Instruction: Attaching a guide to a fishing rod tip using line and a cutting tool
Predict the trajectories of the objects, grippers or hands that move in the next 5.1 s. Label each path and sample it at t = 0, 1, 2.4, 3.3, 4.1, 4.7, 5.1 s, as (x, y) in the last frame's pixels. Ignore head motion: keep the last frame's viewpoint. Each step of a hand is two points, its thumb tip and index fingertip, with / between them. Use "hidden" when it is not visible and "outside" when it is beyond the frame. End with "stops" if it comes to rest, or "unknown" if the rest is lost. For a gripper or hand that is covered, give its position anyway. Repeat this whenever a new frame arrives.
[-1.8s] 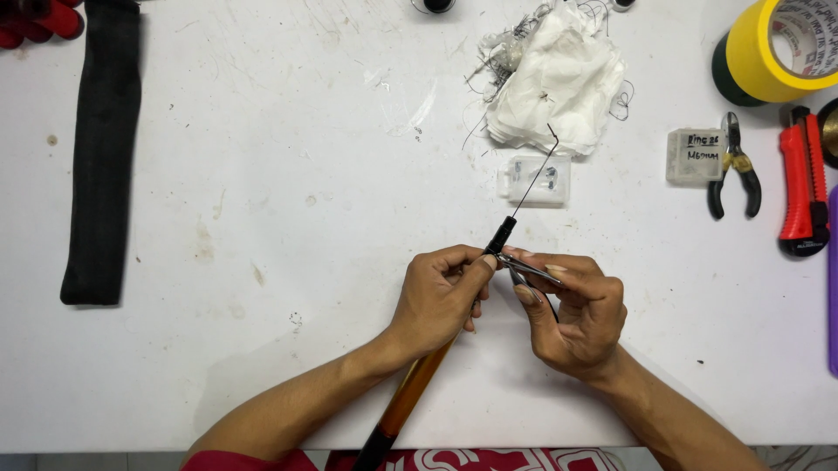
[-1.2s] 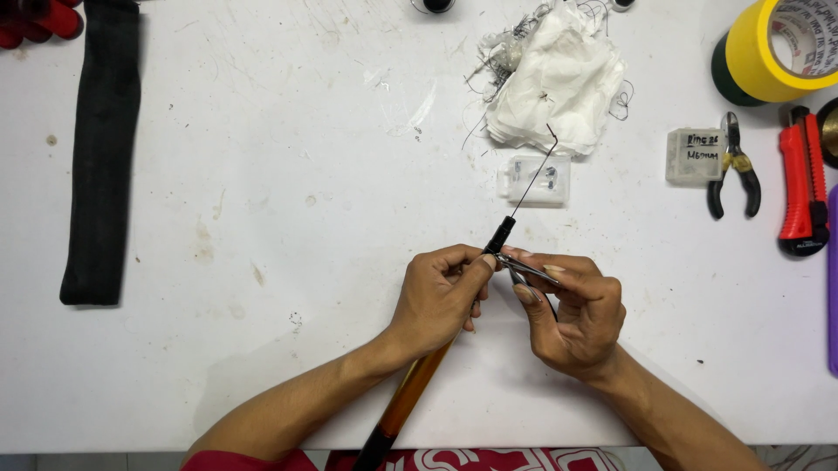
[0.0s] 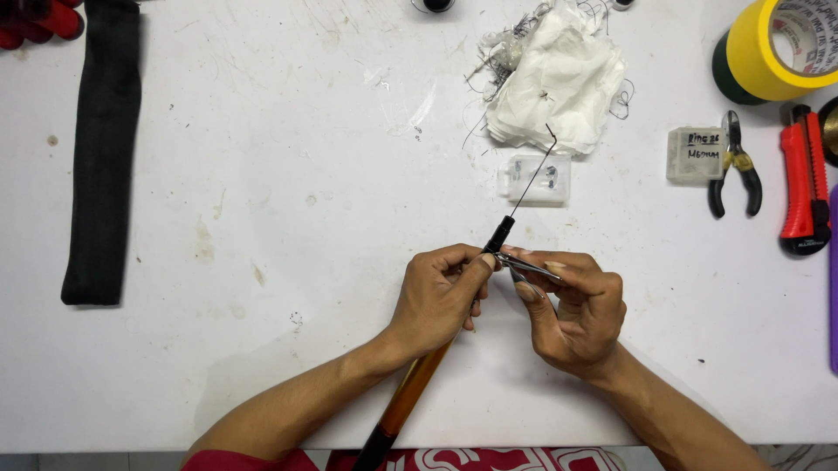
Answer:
gold and black telescopic fishing rod: (449, 330) (450, 329) (452, 329) (460, 361) (465, 372) stops
silver nail clipper: (528, 268) (546, 258) (537, 308) hidden (614, 249) (620, 252) (603, 266)
left hand: (487, 260)/(499, 268) (493, 268)/(501, 267) (482, 291)/(499, 286) (497, 322)/(512, 299) (501, 338)/(517, 312) stops
right hand: (522, 284)/(550, 268) (535, 280)/(575, 257) (526, 265)/(501, 252) (535, 252)/(545, 271) (601, 198)/(579, 207) (595, 208)/(575, 217) (579, 219)/(551, 228)

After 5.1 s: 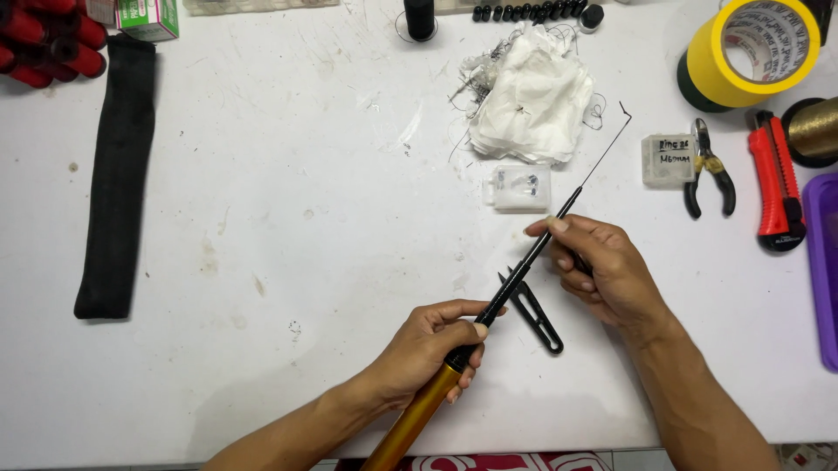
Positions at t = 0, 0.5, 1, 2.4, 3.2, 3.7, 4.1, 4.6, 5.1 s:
gold and black telescopic fishing rod: (453, 368) (454, 372) (456, 376) (453, 372) (448, 366) (448, 366) (447, 363) (446, 360) (438, 354)
silver nail clipper: (581, 263) (603, 244) (617, 233) (597, 250) (580, 262) (577, 264) (561, 270) (541, 277) (521, 284)
left hand: (484, 331)/(504, 309) (487, 337)/(506, 315) (487, 341)/(508, 320) (485, 337)/(504, 315) (479, 330)/(496, 306) (480, 331)/(498, 307) (477, 325)/(496, 300) (478, 320)/(481, 304) (465, 315)/(475, 303)
right hand: (555, 219)/(531, 230) (577, 209)/(557, 219) (586, 198)/(570, 210) (568, 213)/(552, 224) (555, 220)/(533, 226) (553, 224)/(529, 235) (523, 249)/(500, 257) (506, 264)/(488, 271) (484, 281)/(473, 283)

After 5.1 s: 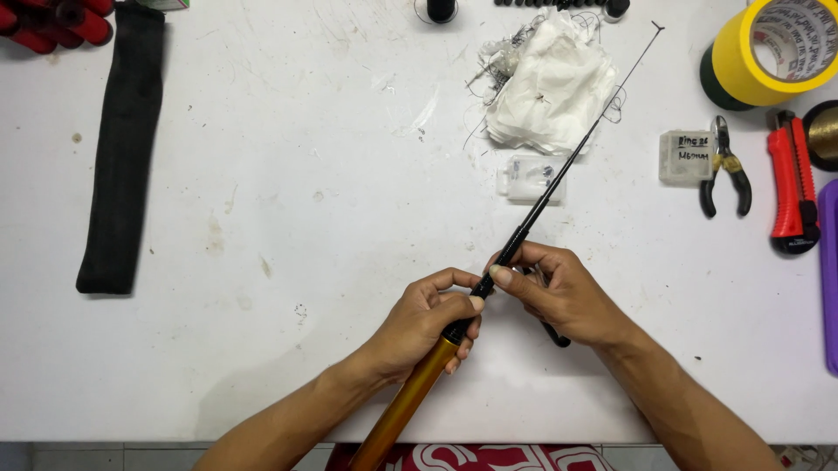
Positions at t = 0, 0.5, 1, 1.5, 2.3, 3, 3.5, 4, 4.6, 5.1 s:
gold and black telescopic fishing rod: (449, 341) (424, 308) (413, 298) (412, 293) (413, 290) (368, 274) (363, 272) stops
silver nail clipper: (536, 275) hidden hidden hidden hidden (463, 167) (442, 115) stops
left hand: (479, 303)/(489, 292) (445, 272)/(454, 259) (426, 252)/(441, 235) (412, 229)/(446, 234) (427, 230)/(448, 236) (372, 214)/(392, 216) (366, 212)/(387, 214) stops
right hand: (498, 271)/(486, 272) (454, 222)/(463, 239) (446, 196)/(457, 214) (447, 191)/(456, 208) (456, 188)/(464, 191) (451, 175)/(459, 180) (439, 127)/(461, 102) (434, 126)/(456, 105) stops

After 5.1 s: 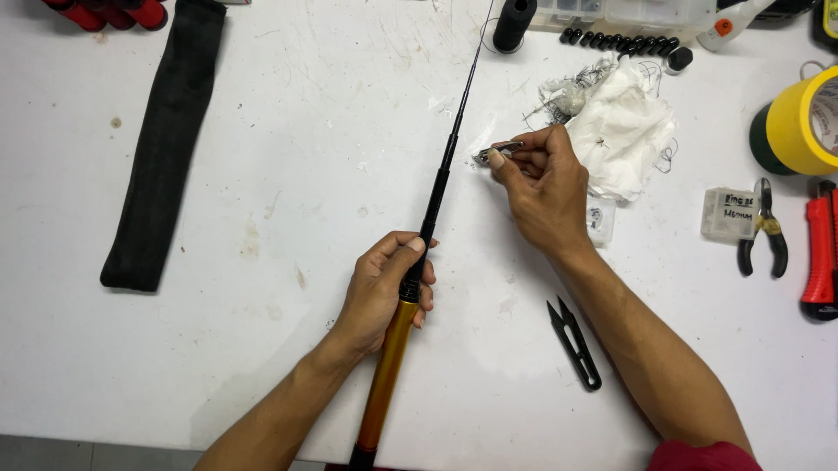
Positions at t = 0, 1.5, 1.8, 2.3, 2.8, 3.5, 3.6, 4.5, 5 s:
gold and black telescopic fishing rod: (407, 302) (410, 303) (416, 310) (458, 329) (466, 327) (466, 324) (466, 323) (467, 329) (470, 330)
silver nail clipper: (500, 152) (509, 164) (560, 197) (644, 233) (635, 227) (633, 226) (633, 226) (569, 274) (581, 283)
left hand: (420, 241)/(438, 245) (422, 243)/(441, 242) (431, 250)/(450, 248) (481, 273)/(495, 274) (491, 275)/(505, 276) (491, 273)/(505, 276) (491, 273)/(505, 274) (495, 274)/(513, 286) (503, 268)/(525, 278)
right hand: (494, 156)/(517, 144) (510, 170)/(529, 157) (560, 207)/(582, 196) (636, 239)/(666, 235) (631, 235)/(656, 230) (629, 234)/(654, 230) (629, 235)/(656, 231) (561, 288)/(591, 279) (573, 298)/(606, 289)

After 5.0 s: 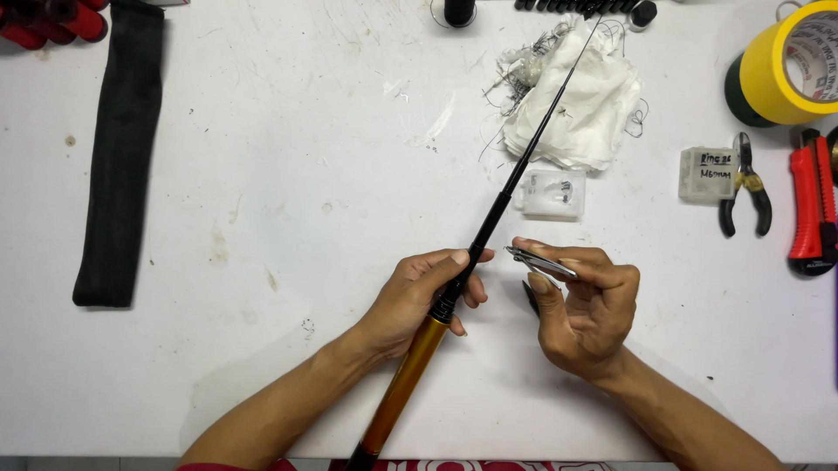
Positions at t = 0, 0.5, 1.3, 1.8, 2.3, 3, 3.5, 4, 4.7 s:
silver nail clipper: (541, 263) (527, 270) (519, 274) stops
left hand: (466, 254)/(493, 261) (476, 260)/(491, 257) stops
right hand: (534, 279)/(565, 267) (519, 284)/(549, 273) (511, 287)/(539, 281) stops

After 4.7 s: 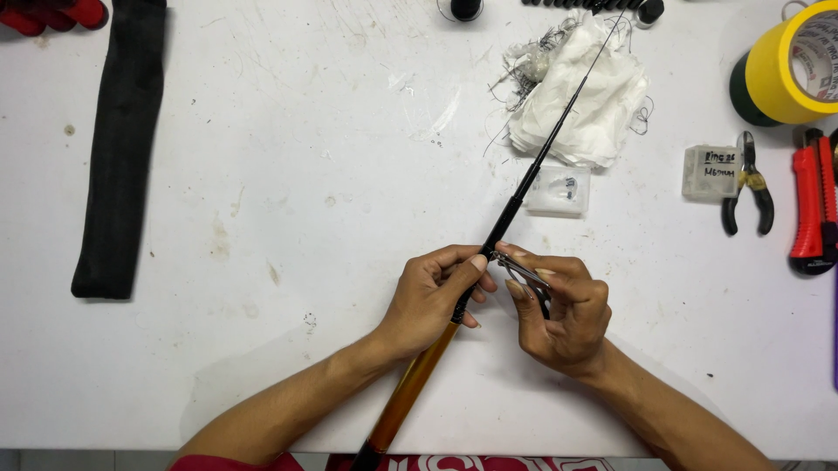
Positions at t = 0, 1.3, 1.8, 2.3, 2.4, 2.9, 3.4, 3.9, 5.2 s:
silver nail clipper: (522, 271) (523, 271) (525, 271) (529, 273) (528, 273) (525, 273) (525, 273) (525, 272) (545, 264)
right hand: (513, 281)/(541, 278) (513, 282)/(540, 276) (515, 285)/(548, 274) (517, 289)/(552, 276) (516, 289)/(549, 277) (516, 288)/(545, 279) (515, 286)/(542, 278) (515, 285)/(542, 277) (526, 285)/(568, 266)

